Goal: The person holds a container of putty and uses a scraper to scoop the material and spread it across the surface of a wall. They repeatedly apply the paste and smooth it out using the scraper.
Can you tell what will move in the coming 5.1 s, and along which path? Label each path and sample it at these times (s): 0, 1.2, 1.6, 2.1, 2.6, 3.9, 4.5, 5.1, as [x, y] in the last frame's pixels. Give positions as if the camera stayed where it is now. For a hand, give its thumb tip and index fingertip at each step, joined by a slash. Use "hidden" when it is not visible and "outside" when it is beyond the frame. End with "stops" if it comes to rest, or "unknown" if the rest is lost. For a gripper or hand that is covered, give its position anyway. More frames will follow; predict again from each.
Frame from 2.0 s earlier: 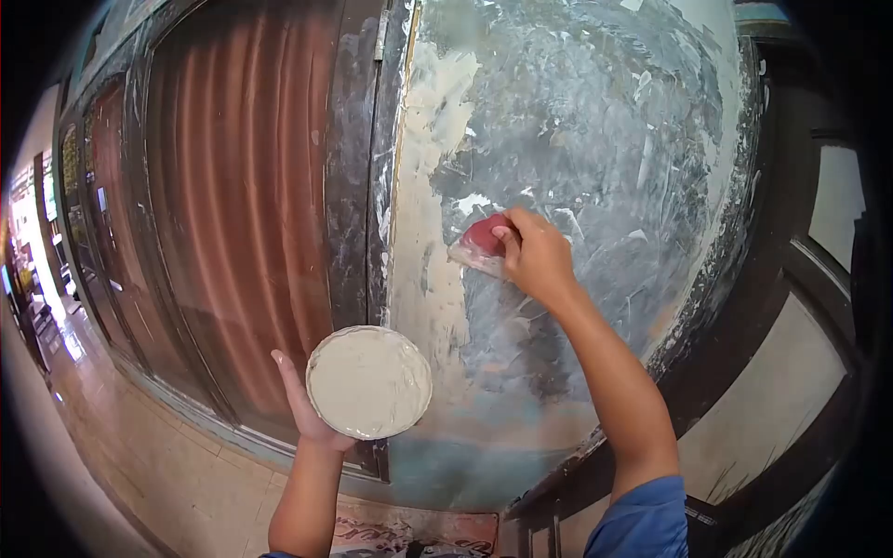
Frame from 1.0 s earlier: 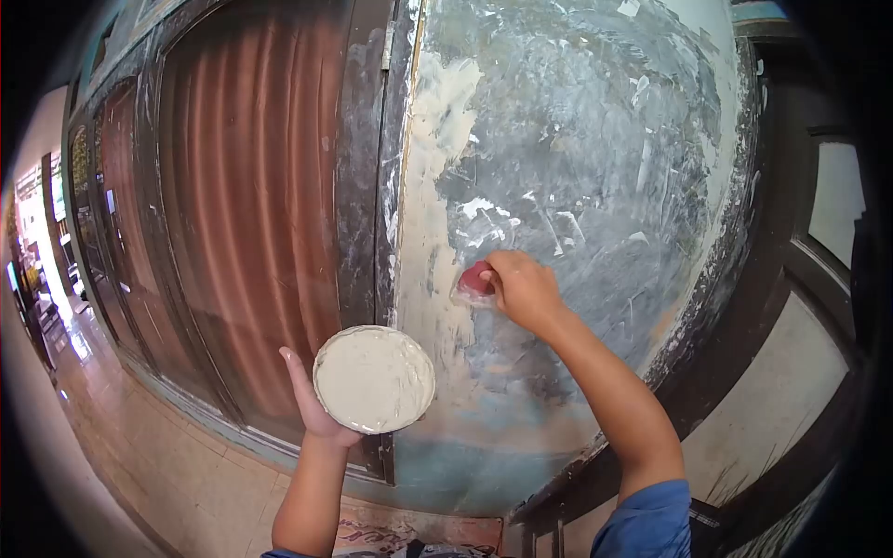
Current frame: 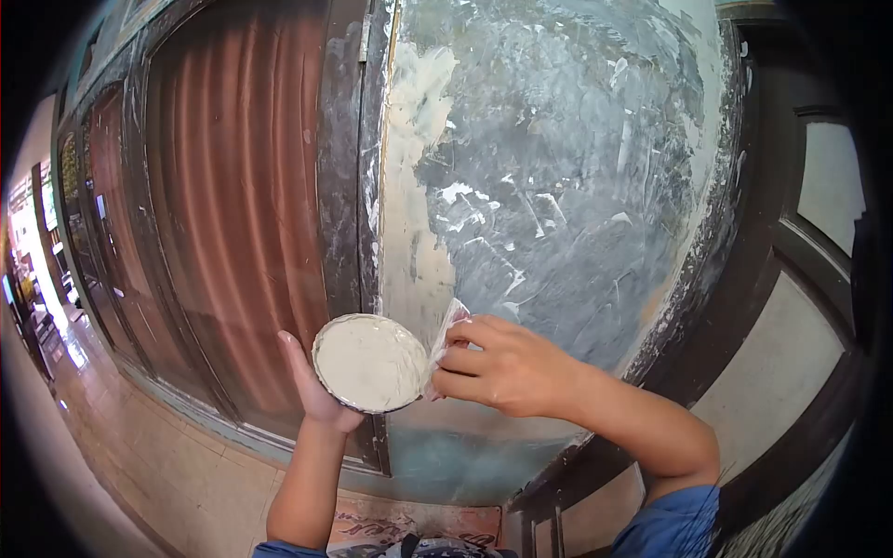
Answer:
round container of putty: [370, 363] [395, 369] [384, 364] [376, 354] [368, 353] [352, 358] [343, 364] [337, 368]
red plastic scraper: [448, 346] [452, 355] [489, 270] [471, 227] [467, 211] [461, 222] [469, 205] [466, 231]
left hand: [279, 333]/[362, 317] [306, 340]/[390, 326] [300, 338]/[378, 324] [293, 332]/[365, 314] [287, 334]/[358, 317] [271, 339]/[340, 319] [260, 347]/[328, 325] [253, 353]/[319, 329]
right hand: [461, 391]/[445, 379] [491, 354]/[470, 343] [507, 270]/[503, 264] [484, 212]/[490, 210] [477, 194]/[482, 192] [470, 199]/[476, 197] [481, 186]/[485, 186] [476, 214]/[478, 211]

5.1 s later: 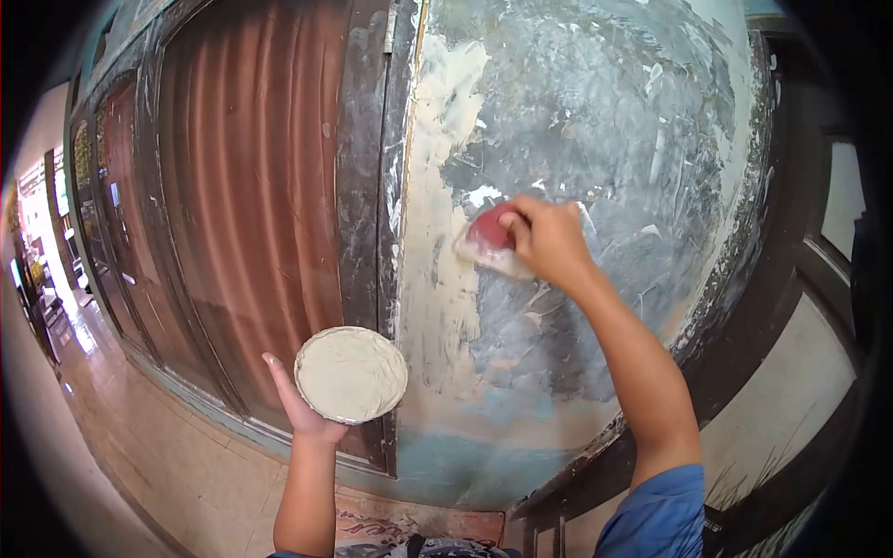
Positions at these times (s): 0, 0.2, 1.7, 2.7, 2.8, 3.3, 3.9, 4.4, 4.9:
round container of putty: [350, 375] [350, 377] hidden [341, 392] [343, 386] [367, 382] [385, 394] [390, 390] [376, 386]
red plastic scraper: [493, 237] [490, 227] [504, 168] [497, 169] [464, 217] [446, 343] [439, 364] [436, 323] [492, 169]
right hand: [505, 220]/[506, 217] [501, 215]/[506, 215] [520, 142]/[525, 144] [521, 153]/[518, 147] [500, 206]/[485, 194] [471, 368]/[449, 365] [468, 365]/[442, 369] [496, 311]/[463, 309] [512, 147]/[513, 141]

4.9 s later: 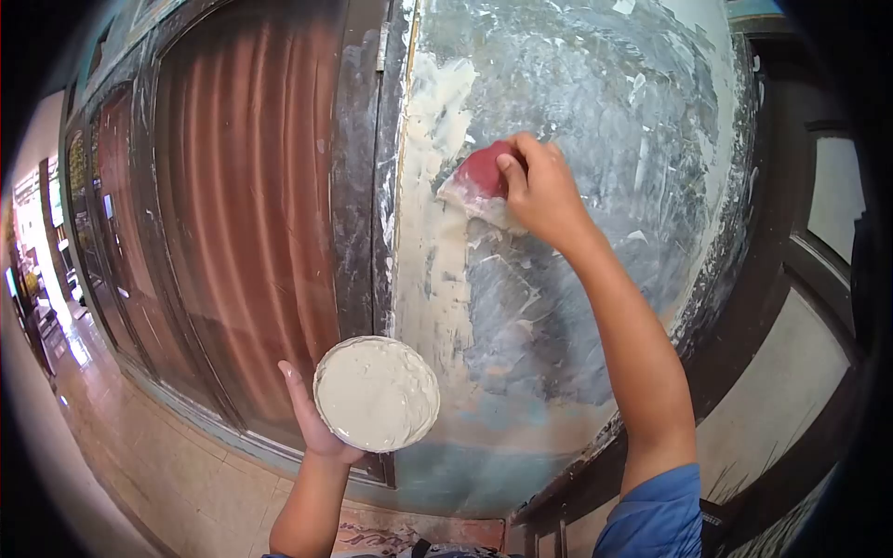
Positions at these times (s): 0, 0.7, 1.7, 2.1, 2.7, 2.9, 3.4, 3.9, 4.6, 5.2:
round container of putty: [375, 393] [363, 378] [364, 392] [365, 397] hidden hidden hidden [339, 389] [372, 373] [400, 383]
red plastic scraper: [481, 183] [483, 158] [476, 159] [475, 160] [483, 153] [481, 160] [499, 137] [503, 153] [481, 312] [485, 348]
left hand: [277, 364]/[366, 343] [265, 355]/[346, 330] unknown
right hand: [501, 161]/[501, 156] [485, 136]/[501, 129] [481, 134]/[499, 130] [480, 136]/[498, 129] [489, 126]/[507, 121] [482, 136]/[501, 131] [504, 112]/[524, 115] [516, 134]/[535, 125] [524, 356]/[498, 336] [520, 390]/[491, 372]

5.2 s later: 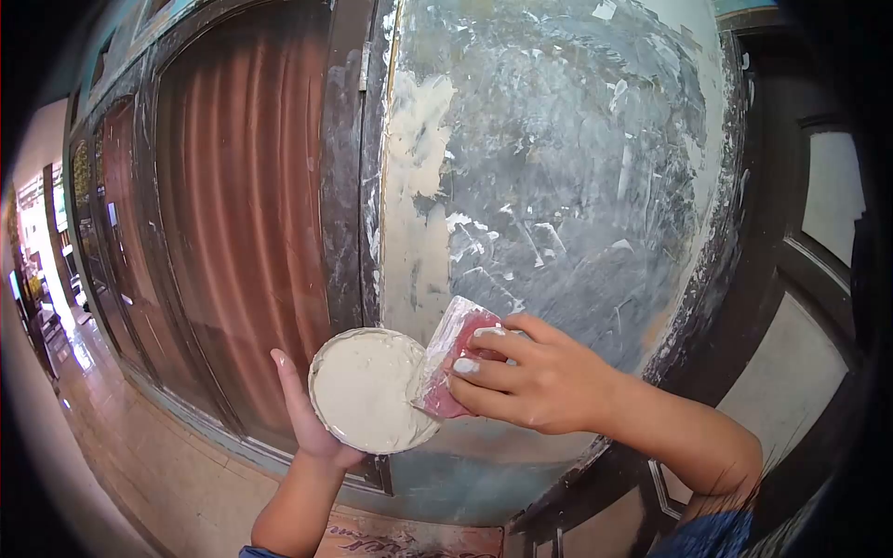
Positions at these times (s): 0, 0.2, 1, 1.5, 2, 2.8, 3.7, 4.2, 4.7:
round container of putty: [375, 391] [381, 394] [410, 390] [341, 404] [293, 367] [277, 368] stops
red plastic scraper: [452, 359] [449, 363] [465, 311] [469, 213] [457, 203] [457, 181] [460, 181] [452, 193] [453, 182]
left hand: [272, 349]/[372, 333] [275, 354]/[380, 336] [299, 356]/[403, 335] [238, 386]/[321, 354] [206, 345]/[275, 323] [196, 346]/[260, 326] stops
right hand: [487, 400]/[457, 382] [489, 402]/[454, 385] [512, 314]/[504, 304] [477, 193]/[483, 190] [464, 183]/[473, 179] [466, 163]/[475, 158] [470, 162]/[478, 157] [461, 173]/[465, 166] [459, 166]/[468, 160]

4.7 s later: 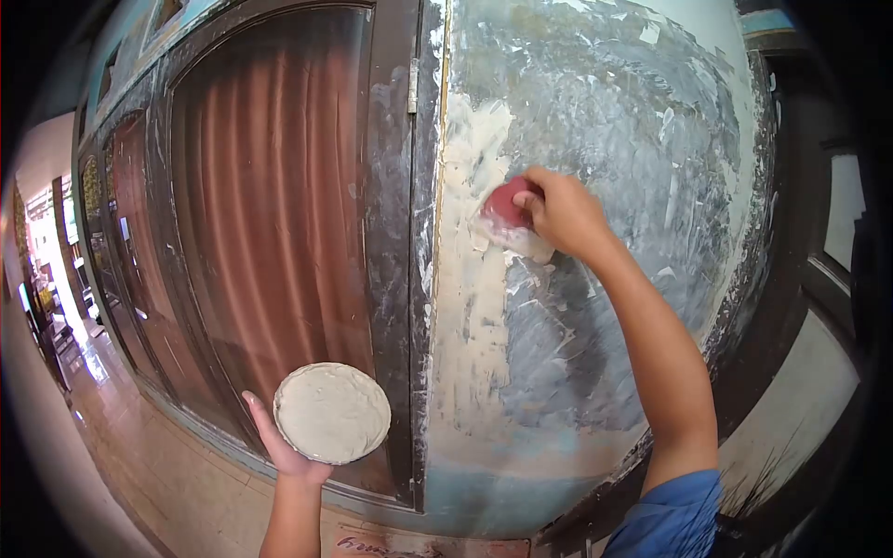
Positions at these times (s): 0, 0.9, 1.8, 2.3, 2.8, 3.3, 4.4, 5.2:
round container of putty: [332, 413] [332, 412] [323, 406] [324, 407] [315, 407] [316, 408] [464, 442] [515, 435]
red plastic scraper: [512, 215] [511, 226] [532, 223] [532, 207] [526, 202] [547, 170] [551, 370] [617, 375]
left hand: [243, 394]/[310, 370] [243, 394]/[313, 368] [233, 393]/[300, 364] [232, 392]/[303, 364] [227, 394]/[290, 365] [227, 399]/[292, 367] [358, 420]/[453, 394] [405, 432]/[493, 380]
right hand: [520, 199]/[526, 192] [521, 203]/[525, 194] [549, 199]/[550, 193] [547, 186]/[546, 179] [541, 178]/[540, 173] [557, 148]/[559, 152] [542, 354]/[549, 359] [629, 419]/[614, 408]

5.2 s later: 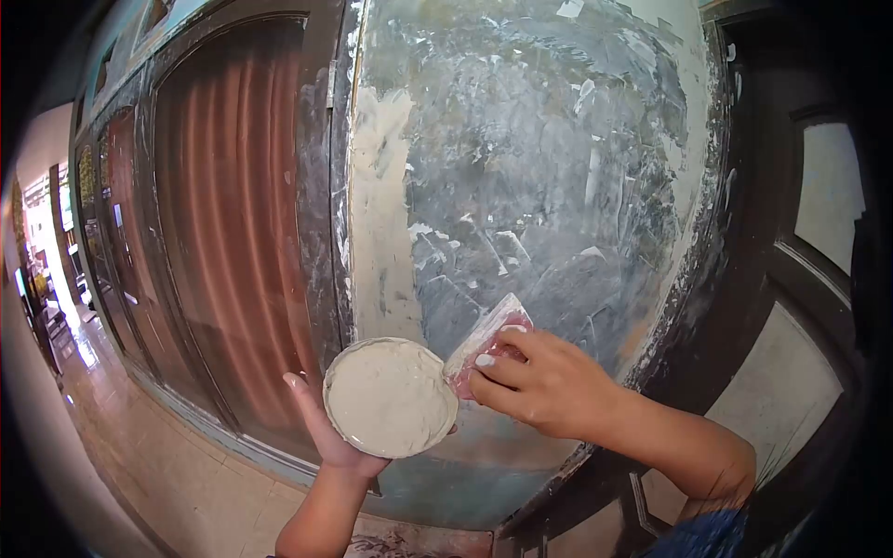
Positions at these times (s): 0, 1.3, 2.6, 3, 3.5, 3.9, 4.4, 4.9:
round container of putty: [391, 398] [424, 411] [306, 425] [281, 353] [285, 361] [280, 392] [270, 398] [258, 401]
red plastic scraper: [486, 346] [483, 337] [448, 99] stops
left hand: [285, 376]/[376, 343] [320, 383]/[422, 357] [242, 419]/[307, 386] [207, 348]/[281, 308] [214, 374]/[271, 316] [207, 422]/[236, 359] [201, 431]/[230, 367] [195, 434]/[215, 382]
right hand: [502, 397]/[479, 381] [504, 385]/[483, 370] [440, 77]/[468, 70] stops

